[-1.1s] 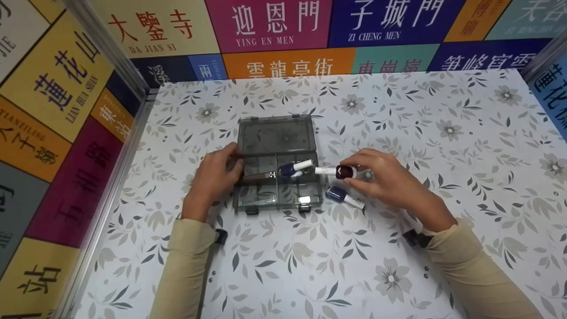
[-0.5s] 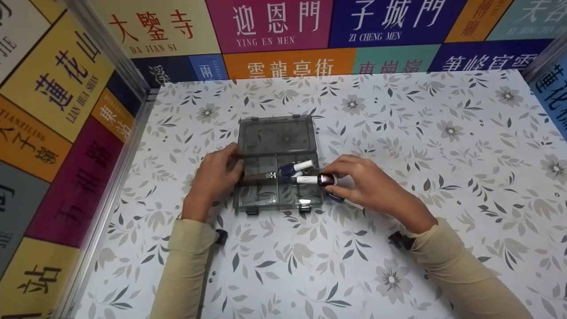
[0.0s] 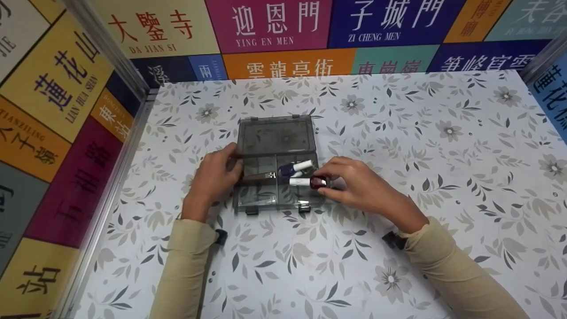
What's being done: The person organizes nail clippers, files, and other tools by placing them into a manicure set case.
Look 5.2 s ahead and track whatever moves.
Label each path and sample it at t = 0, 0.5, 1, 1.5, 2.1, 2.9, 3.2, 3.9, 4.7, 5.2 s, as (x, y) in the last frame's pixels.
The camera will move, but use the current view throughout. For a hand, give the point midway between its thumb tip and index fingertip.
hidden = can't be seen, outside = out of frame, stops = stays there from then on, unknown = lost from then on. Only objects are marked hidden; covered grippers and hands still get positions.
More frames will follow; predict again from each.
dark red nail polish bottle with white cap: (311, 182) (305, 182) (299, 185) (301, 185) (297, 190) stops
right hand: (321, 180) (316, 179) (311, 181) (311, 181) (319, 179) (337, 187) (338, 190) (339, 192) (341, 187) (339, 187)

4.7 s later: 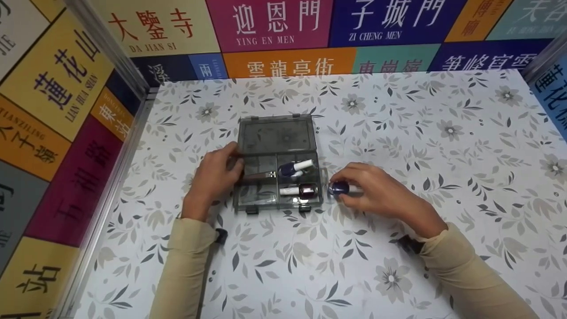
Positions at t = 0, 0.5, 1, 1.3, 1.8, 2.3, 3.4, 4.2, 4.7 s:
dark blue nail polish bottle with white cap: (346, 188) (344, 188) (337, 187) (327, 188) (315, 189) (304, 192) (295, 199) stops
right hand: (341, 186) (339, 186) (331, 185) (323, 187) (311, 187) (301, 191) (299, 190) (312, 178) (321, 167)

